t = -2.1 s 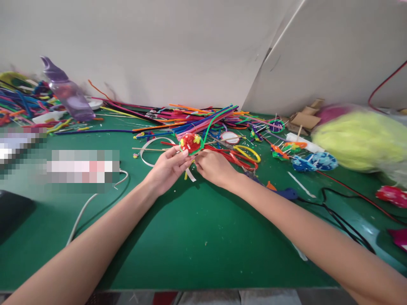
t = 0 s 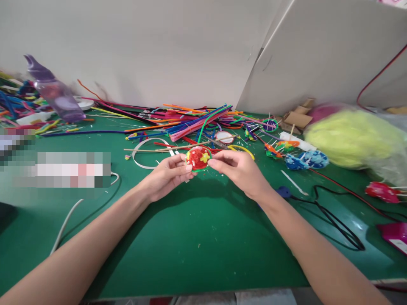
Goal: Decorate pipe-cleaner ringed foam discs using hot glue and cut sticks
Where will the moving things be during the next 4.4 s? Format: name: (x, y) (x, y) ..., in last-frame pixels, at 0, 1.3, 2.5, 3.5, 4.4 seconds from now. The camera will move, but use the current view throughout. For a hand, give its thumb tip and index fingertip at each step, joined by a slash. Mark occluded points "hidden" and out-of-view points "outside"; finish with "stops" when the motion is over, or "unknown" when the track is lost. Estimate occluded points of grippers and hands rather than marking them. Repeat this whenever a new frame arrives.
left hand: (193, 168)/(193, 161) (191, 167)/(193, 155) (194, 168)/(196, 157) (196, 170)/(199, 156) (197, 170)/(200, 156)
right hand: (208, 161)/(211, 168) (217, 162)/(214, 166) (210, 165)/(211, 158) (209, 167)/(213, 159) (211, 164)/(213, 158)

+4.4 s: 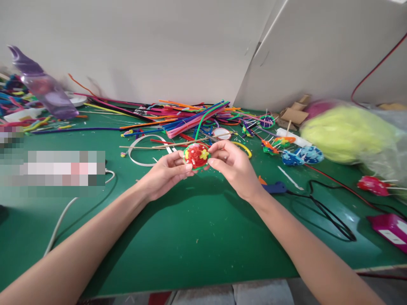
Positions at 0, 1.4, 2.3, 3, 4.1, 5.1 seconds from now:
red decorated foam disc with green pipe-cleaner ring: (196, 156) (196, 156) (202, 169) (197, 191) (204, 174) (198, 162)
blue hot glue gun: (266, 188) (266, 188) (266, 188) (266, 188) (266, 188) (295, 155)
left hand: (194, 166)/(197, 153) (194, 168)/(192, 160) (194, 168)/(193, 169) (198, 177)/(198, 176) (197, 175)/(195, 178) (191, 162)/(185, 169)
right hand: (208, 160)/(210, 154) (221, 146)/(220, 145) (211, 159)/(212, 167) (216, 160)/(211, 168) (211, 166)/(210, 173) (295, 174)/(275, 160)

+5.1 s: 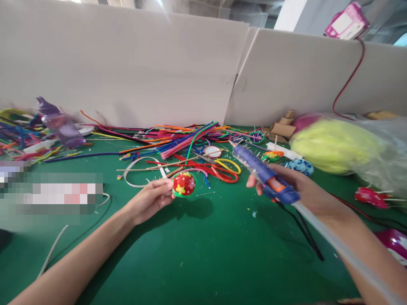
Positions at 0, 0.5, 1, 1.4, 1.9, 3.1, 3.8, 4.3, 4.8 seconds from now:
red decorated foam disc with green pipe-cleaner ring: (184, 185) (181, 181) (181, 182) (182, 183) (182, 183) (175, 174) (164, 165) (171, 171) (182, 183)
blue hot glue gun: (265, 176) (242, 214) (242, 209) (240, 207) (239, 206) (243, 204) (249, 206) stops
left hand: (176, 185)/(172, 191) (173, 183)/(168, 191) (172, 182)/(175, 184) (172, 184)/(178, 183) (173, 184)/(177, 185) (168, 178)/(169, 178) (159, 170)/(157, 172) (163, 177)/(165, 177) (172, 185)/(177, 184)
right hand: (267, 194)/(252, 180) (252, 232)/(238, 217) (251, 226)/(244, 216) (248, 223)/(244, 216) (247, 223)/(245, 217) (252, 209)/(239, 192) (180, 182)/(178, 186) (195, 184)/(194, 185) (200, 189)/(199, 194)

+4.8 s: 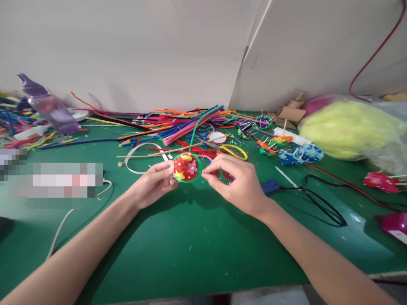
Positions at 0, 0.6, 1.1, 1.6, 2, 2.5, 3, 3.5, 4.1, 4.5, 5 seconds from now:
red decorated foam disc with green pipe-cleaner ring: (187, 168) (188, 168) (189, 170) (190, 170) (191, 172) (191, 173) (190, 172) (191, 172) (191, 173) stops
left hand: (176, 170)/(182, 169) (178, 171)/(183, 169) (179, 171)/(183, 171) (179, 173)/(182, 173) (179, 174)/(181, 176) (181, 174)/(180, 177) (179, 173)/(179, 176) (181, 174)/(181, 178) (181, 175)/(181, 178) (183, 178)/(181, 183) (183, 178)/(181, 183)
right hand: (207, 173)/(207, 179) (208, 173)/(208, 171) (204, 175)/(205, 173) (204, 176)/(204, 176) (203, 170)/(208, 181) (203, 176)/(205, 177) (203, 186)/(202, 179) (201, 182)/(202, 180) (202, 183)/(202, 180) (206, 171)/(210, 179) (204, 172)/(207, 178)

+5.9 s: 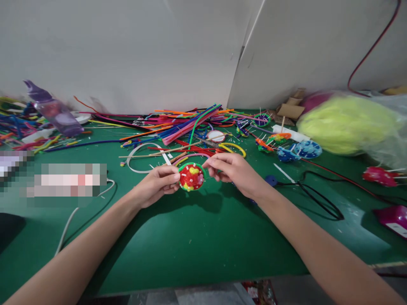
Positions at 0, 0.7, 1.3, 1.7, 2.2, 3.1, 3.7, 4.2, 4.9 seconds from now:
red decorated foam disc with green pipe-cleaner ring: (191, 177) (199, 186) (193, 176) (191, 169) (198, 160) (201, 157) stops
left hand: (182, 177)/(179, 182) (184, 177)/(189, 184) (185, 174)/(183, 175) (183, 172)/(182, 173) (183, 172)/(184, 171) (60, 190)/(66, 173) (61, 190)/(69, 170) (103, 173)/(110, 144) (197, 165)/(197, 153)
right hand: (207, 160)/(206, 170) (203, 173)/(205, 180) (203, 162)/(204, 173) (198, 174)/(201, 179) (205, 163)/(207, 169) (209, 158)/(213, 167) (209, 159)/(214, 167) (208, 159)/(214, 168) (206, 157)/(207, 163)

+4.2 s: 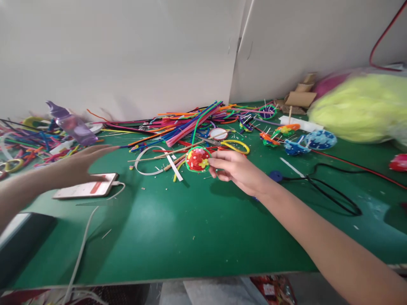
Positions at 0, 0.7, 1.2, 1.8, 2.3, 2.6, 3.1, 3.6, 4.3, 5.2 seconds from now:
red decorated foam disc with green pipe-cleaner ring: (198, 159) (198, 157) (189, 152) (187, 152) (188, 152) (189, 152) (188, 151) (178, 144) (156, 133) (186, 152)
blue hot glue gun: (263, 183) (263, 183) (263, 183) (256, 157) (248, 164) (246, 165) (243, 165) (251, 190) (250, 182) (250, 182)
left hand: (114, 178)/(119, 151) (196, 166)/(196, 154) (181, 159)/(182, 154) (182, 162)/(180, 157) (183, 162)/(181, 157) (185, 163)/(182, 156) (184, 162)/(182, 156) (178, 156)/(170, 155) (159, 147)/(155, 144) (183, 162)/(180, 157)
right hand: (205, 160)/(212, 168) (203, 158)/(206, 163) (265, 185)/(249, 169) (273, 174)/(245, 171) (264, 183)/(248, 186) (263, 185)/(251, 185) (257, 183)/(246, 183) (266, 193)/(253, 185) (175, 188)/(176, 190) (204, 152)/(207, 152)

